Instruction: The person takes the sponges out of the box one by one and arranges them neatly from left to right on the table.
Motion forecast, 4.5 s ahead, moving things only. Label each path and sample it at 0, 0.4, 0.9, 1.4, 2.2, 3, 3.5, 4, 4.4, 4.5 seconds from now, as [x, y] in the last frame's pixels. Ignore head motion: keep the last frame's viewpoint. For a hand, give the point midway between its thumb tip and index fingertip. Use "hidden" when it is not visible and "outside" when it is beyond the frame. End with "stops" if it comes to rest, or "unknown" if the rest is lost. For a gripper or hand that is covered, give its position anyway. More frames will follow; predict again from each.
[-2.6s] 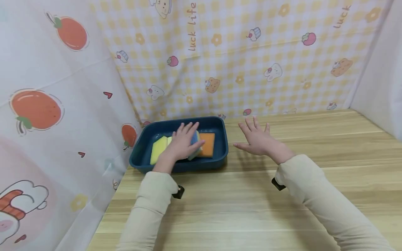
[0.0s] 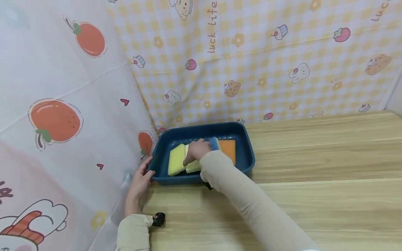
pale yellow textured sponge: [193, 160] [193, 160] [195, 157] [193, 171] [189, 214] [196, 213] stops
right hand: [186, 156] [185, 162] [185, 153] [180, 170] [178, 215] [185, 216] [186, 217] [184, 222] [181, 206] [181, 200]

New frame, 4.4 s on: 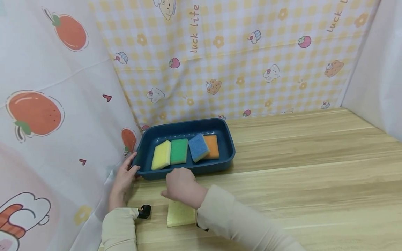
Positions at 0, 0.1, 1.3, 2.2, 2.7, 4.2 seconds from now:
blue sponge: [199, 148] [199, 148] [194, 154] [192, 157] [194, 157] [199, 156]
right hand: [168, 196] [167, 190] [186, 140] [187, 149] [189, 149] [191, 156]

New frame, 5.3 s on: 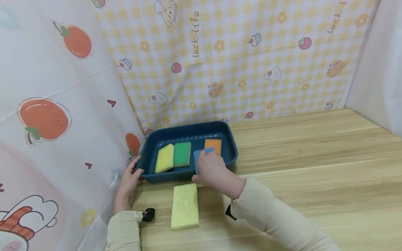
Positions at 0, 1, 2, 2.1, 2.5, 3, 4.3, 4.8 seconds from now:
blue sponge: [204, 162] [207, 181] [210, 192] [210, 193] [210, 196] [211, 198] [213, 201] [213, 201]
right hand: [197, 170] [202, 193] [203, 198] [203, 198] [203, 201] [203, 205] [201, 187] [195, 152]

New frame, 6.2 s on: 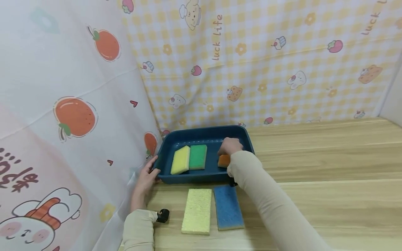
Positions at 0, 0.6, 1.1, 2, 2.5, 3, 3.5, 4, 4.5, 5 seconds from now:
orange sponge: [226, 158] [226, 160] [228, 158] [233, 156] [242, 164] [254, 176] [261, 192] [260, 203] stops
right hand: [220, 152] [219, 154] [222, 152] [223, 155] [231, 156] [242, 171] [251, 187] [248, 196] [248, 199] [246, 201]

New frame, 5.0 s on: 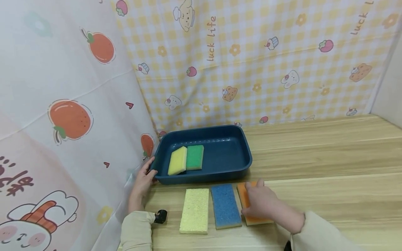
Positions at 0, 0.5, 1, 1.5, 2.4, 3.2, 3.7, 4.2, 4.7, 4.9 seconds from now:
bright yellow sponge: [178, 160] [178, 160] [178, 160] [178, 160] [174, 164] [174, 165] [176, 162] [190, 154] [214, 152] [224, 154]
right hand: [243, 199] [242, 203] [242, 205] [203, 172] [164, 158] [167, 161] [164, 161] [177, 158] [203, 152] [214, 154]

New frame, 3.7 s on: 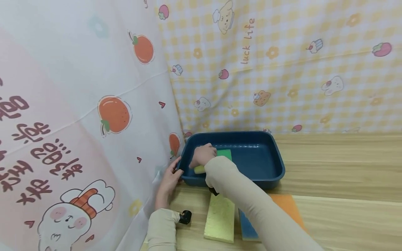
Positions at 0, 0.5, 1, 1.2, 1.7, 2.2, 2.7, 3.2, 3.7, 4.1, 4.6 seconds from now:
bright yellow sponge: [202, 163] [218, 157] [244, 157] [255, 161] [289, 178] [313, 192] [319, 210] [321, 215] stops
right hand: [191, 161] [206, 160] [233, 156] [245, 159] [284, 178] [310, 196] [313, 211] [314, 214] [314, 214] [314, 217] [314, 219]

